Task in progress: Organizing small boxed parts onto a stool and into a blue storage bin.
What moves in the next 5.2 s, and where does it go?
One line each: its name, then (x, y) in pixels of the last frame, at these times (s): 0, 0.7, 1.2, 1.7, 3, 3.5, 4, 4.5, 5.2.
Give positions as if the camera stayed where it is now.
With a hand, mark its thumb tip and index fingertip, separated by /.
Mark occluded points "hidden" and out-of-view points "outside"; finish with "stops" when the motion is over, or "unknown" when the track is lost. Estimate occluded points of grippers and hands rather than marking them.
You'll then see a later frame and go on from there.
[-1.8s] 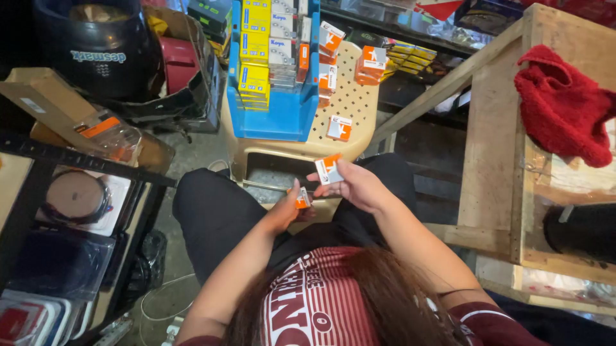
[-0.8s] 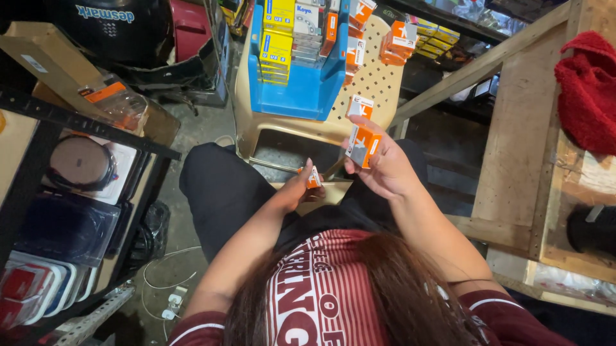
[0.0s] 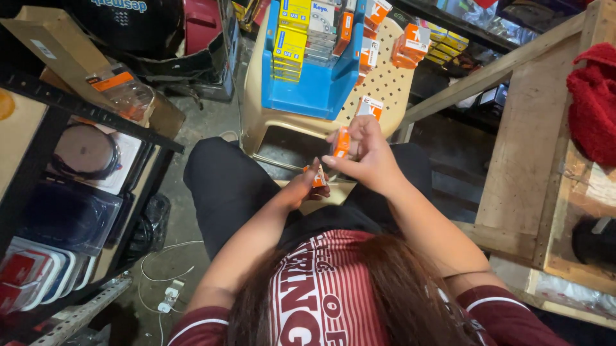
small orange and white box: (342, 143) (315, 84) (303, 88) (303, 78) (314, 84) stops
small orange and white box: (317, 176) (317, 177) (316, 176) (316, 175) (315, 179) (315, 188) (307, 184) (293, 178) (295, 177)
small orange and white box: (371, 109) (371, 109) (371, 109) (371, 109) (371, 117) (398, 130) (418, 151) (423, 155) (414, 151)
left hand: (314, 158)/(327, 179) (314, 160)/(327, 180) (313, 159)/(327, 179) (314, 159)/(327, 179) (300, 155)/(323, 181) (301, 168)/(320, 184) (293, 159)/(318, 188) (281, 151)/(307, 180) (283, 152)/(308, 179)
right hand: (330, 162)/(351, 129) (314, 92)/(326, 65) (293, 84)/(319, 67) (312, 79)/(322, 76) (363, 132)/(378, 107) (372, 148)/(399, 113) (387, 164)/(402, 135) (386, 166)/(399, 134) (377, 163)/(391, 130)

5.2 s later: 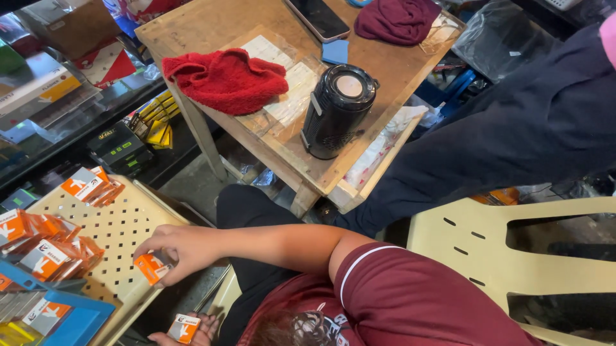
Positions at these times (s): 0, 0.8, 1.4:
right hand: (165, 286)/(139, 260) (151, 284)/(142, 251) (152, 284)/(143, 253)

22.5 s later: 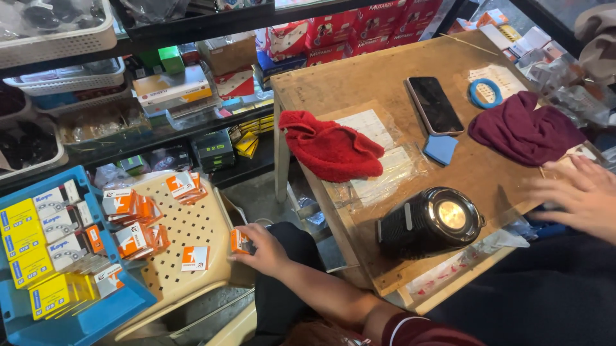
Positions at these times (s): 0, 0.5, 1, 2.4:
small orange and white box: (241, 241) (238, 241) (249, 223) (251, 222)
right hand: (232, 259)/(236, 228) (229, 259)/(233, 227) (246, 235)/(248, 215) (247, 234)/(250, 210)

